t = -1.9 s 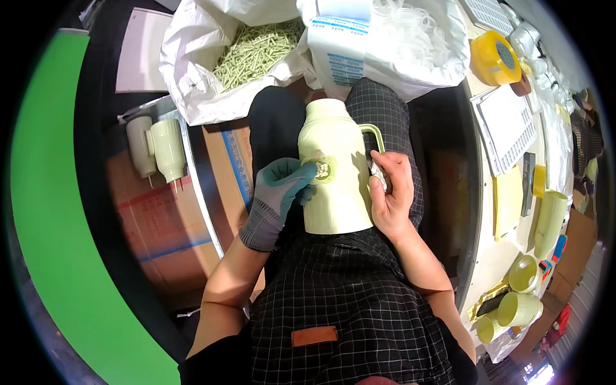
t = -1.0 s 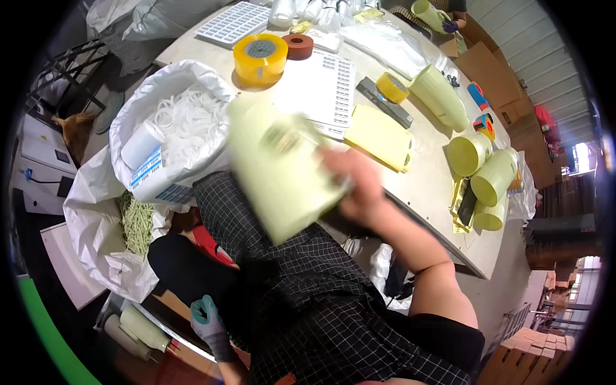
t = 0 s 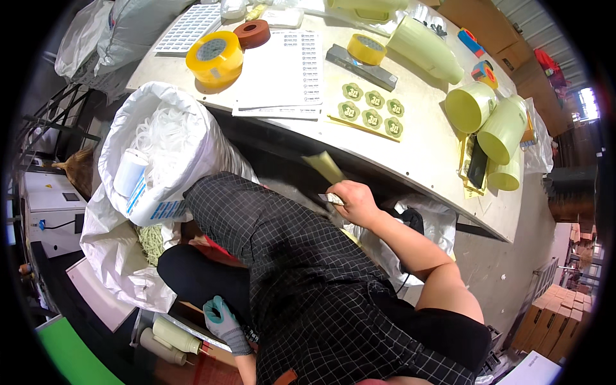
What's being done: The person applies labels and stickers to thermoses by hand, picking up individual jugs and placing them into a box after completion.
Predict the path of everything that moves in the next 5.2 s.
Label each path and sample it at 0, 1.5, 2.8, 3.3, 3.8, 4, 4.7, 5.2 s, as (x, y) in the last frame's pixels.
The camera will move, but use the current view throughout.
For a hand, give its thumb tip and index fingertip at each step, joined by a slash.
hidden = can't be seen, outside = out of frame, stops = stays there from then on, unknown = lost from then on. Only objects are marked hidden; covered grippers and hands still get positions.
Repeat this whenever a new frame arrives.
pale green thermos jug: (176, 335) (176, 335) (231, 273) (238, 256) (175, 266) (118, 268) (144, 259) (162, 259)
small knife with wrapped handle: (333, 199) (307, 128) (362, 105) stops
pale green plastic sprue stick: hidden hidden (234, 317) (237, 296) (155, 300) hidden hidden hidden
left hand: (217, 297)/(221, 308) (185, 328)/(182, 330) (232, 316)/(249, 317) (239, 283)/(218, 278) (169, 290)/(135, 312) (123, 279)/(98, 302) (149, 265)/(121, 276) (166, 261)/(135, 268)
right hand: (333, 202)/(328, 194) (303, 144)/(304, 128) (238, 311)/(198, 293) (224, 289)/(194, 266) (172, 299)/(137, 288) (133, 288)/(100, 276) (351, 71)/(361, 46) (345, 74)/(357, 52)

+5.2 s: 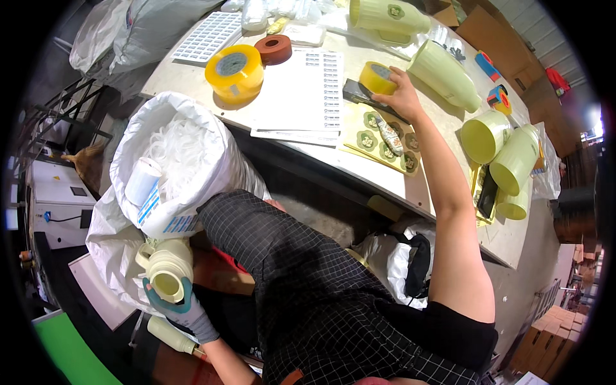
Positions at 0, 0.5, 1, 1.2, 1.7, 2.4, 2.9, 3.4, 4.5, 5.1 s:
pale green thermos jug: (169, 268) (248, 270) (255, 268) (255, 272) (227, 275) (239, 262) (262, 268) (274, 284) (260, 263) (254, 268)
translucent white sealing ring: hidden hidden hidden (197, 164) (205, 285) hidden hidden hidden hidden hidden
left hand: (179, 277)/(146, 284) (250, 288)/(198, 282) (258, 284)/(202, 277) (257, 287)/(204, 278) (232, 291)/(211, 288) (213, 288)/(204, 281) (220, 283)/(198, 273) (173, 220)/(152, 220) (173, 296)/(165, 296) (201, 315)/(200, 310)
right hand: (372, 98)/(384, 75) (317, 151)/(313, 133) (193, 144)/(195, 138) (187, 156)/(191, 150) (231, 302)/(218, 288) (241, 304)/(235, 287) (269, 303)/(262, 280) (315, 296)/(275, 256) (304, 292)/(271, 248) (295, 297)/(260, 286)

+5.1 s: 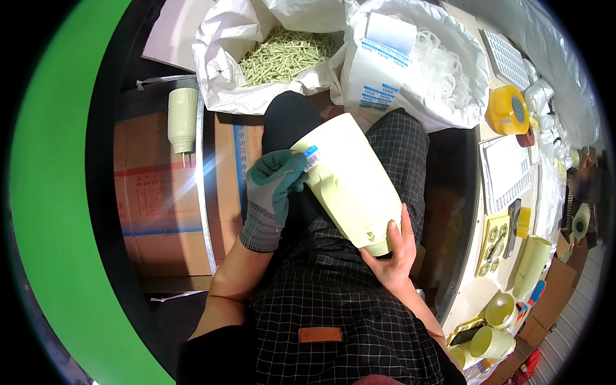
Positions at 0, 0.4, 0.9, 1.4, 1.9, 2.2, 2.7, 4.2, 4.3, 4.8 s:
pale green thermos jug: (348, 183) (348, 181) (320, 184) (325, 162) (325, 162) (325, 162) (325, 162) (353, 183) (355, 185) (346, 180)
small knife with wrapped handle: (499, 246) (499, 246) (499, 246) (497, 239) (516, 176) (515, 175) (529, 182) (387, 196) (408, 197) (483, 201)
small black lettered logo sticker: hidden hidden hidden hidden hidden hidden (529, 166) (362, 175) (364, 175) hidden
left hand: (297, 160)/(295, 154) (283, 171)/(269, 153) (340, 218)/(345, 180) (456, 215)/(479, 188) (466, 214)/(487, 196) (466, 216)/(487, 197) (468, 217)/(487, 197) (357, 219)/(358, 195) (360, 218)/(358, 192) (336, 132)/(334, 101)
right hand: (362, 245)/(390, 219) (368, 245)/(393, 212) (347, 137)/(358, 114) (495, 236)/(503, 232) (514, 177)/(515, 175) (514, 178)/(518, 171) (529, 178)/(530, 169) (373, 203)/(369, 176) (381, 200)/(375, 173) (479, 204)/(489, 195)

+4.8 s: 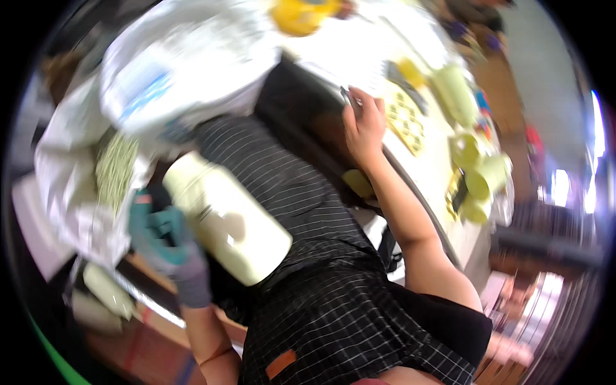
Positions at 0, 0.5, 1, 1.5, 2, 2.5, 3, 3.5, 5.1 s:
pale green thermos jug: (228, 218) (179, 245) (194, 234) (207, 221) (221, 204) (221, 204) (221, 204) (220, 222) (453, 45)
small knife with wrapped handle: (351, 101) (381, 99) (381, 99) (382, 96) (403, 115) (398, 115) (405, 109) (409, 118) (409, 118)
blue and white barcode label: hidden (238, 256) (250, 234) (256, 235) (281, 227) hidden hidden hidden hidden
green flower-shaped sticker: hidden hidden hidden hidden (393, 112) (387, 112) (290, 195) (214, 237) hidden
left hand: (171, 211)/(145, 195) (126, 217)/(125, 212) (153, 223)/(145, 228) (171, 157)/(148, 155) (376, 116)/(378, 97) (378, 114)/(379, 100) (307, 192)/(300, 177) (208, 233)/(206, 230) (159, 264)/(157, 266)
right hand: (350, 107)/(351, 91) (427, 160)/(438, 155) (421, 175)/(421, 173) (377, 97)/(382, 87) (400, 109)/(404, 113) (387, 111)/(400, 114) (400, 105)/(409, 95) (248, 207)/(240, 189) (453, 75)/(460, 62)

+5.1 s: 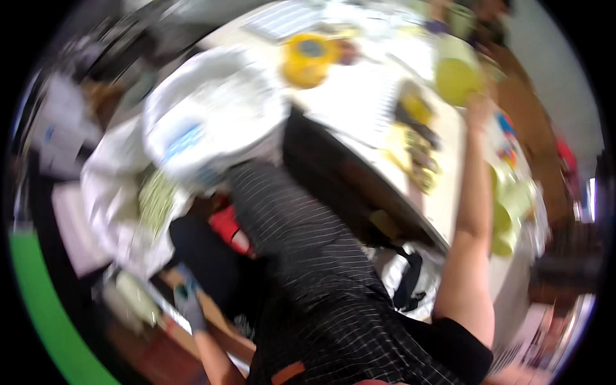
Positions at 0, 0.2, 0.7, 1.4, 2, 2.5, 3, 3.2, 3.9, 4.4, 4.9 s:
pale green thermos jug: (458, 71) (442, 66) stops
pale green thermos jug: (138, 297) (138, 297) (143, 301) (148, 309) (151, 311) (167, 295) (212, 269) (214, 261) (127, 228) (229, 258) (227, 250)
pale green plastic sprue stick: hidden hidden hidden (170, 338) (177, 341) (187, 322) (221, 265) (242, 280) hidden hidden hidden
translucent white sealing ring: hidden hidden hidden hidden hidden hidden hidden hidden hidden (243, 136) (228, 243)
left hand: (190, 284)/(188, 286) (181, 295)/(178, 298) (159, 289)/(165, 294) (183, 315)/(180, 317) (170, 301)/(169, 309) (194, 328)/(164, 319) (216, 270)/(197, 245) (250, 270)/(227, 252) (163, 238)/(103, 246) (263, 261)/(211, 241) (257, 263)/(232, 251)
right hand: (461, 103)/(466, 88) (396, 110)/(401, 92) (309, 212)/(296, 196) (301, 205)/(294, 191) (302, 205)/(297, 190) (218, 295)/(204, 253) (270, 274)/(256, 235) (240, 272)/(216, 229) (171, 235)/(140, 216) (234, 129)/(242, 132) (245, 271)/(232, 247)

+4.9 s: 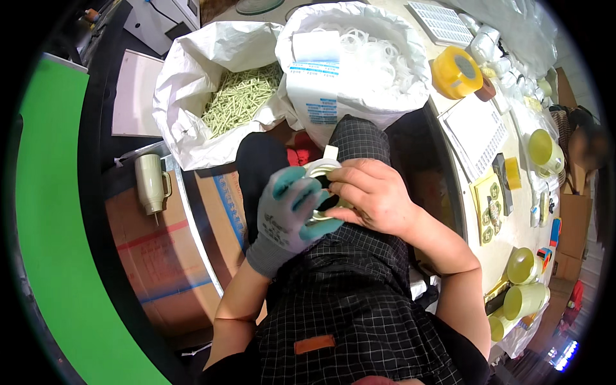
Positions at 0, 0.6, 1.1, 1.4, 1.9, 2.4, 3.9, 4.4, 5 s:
pale green thermos jug: (322, 188) (310, 190) (315, 189) (317, 195) stops
roll of blue and white barcode labels: (314, 72) (314, 72) (314, 72) (314, 72) (314, 72) (311, 90) (310, 83) stops
blue and white barcode label: hidden hidden hidden hidden hidden hidden hidden (254, 168) (305, 135)
left hand: (333, 216)/(320, 191) (311, 201)/(301, 177) (295, 189)/(296, 179) (300, 178)/(300, 162) (308, 171)/(311, 143) (296, 129)/(303, 122) (310, 139)/(305, 134) (250, 173)/(243, 171) (295, 141)/(289, 125)
right hand: (328, 217)/(332, 188) (322, 224)/(326, 204) (319, 226)/(319, 203) (319, 230)/(325, 211) (322, 232)/(327, 212) (349, 156)/(357, 137) (330, 125)/(328, 132) (330, 126)/(329, 132) (335, 136)/(336, 130)

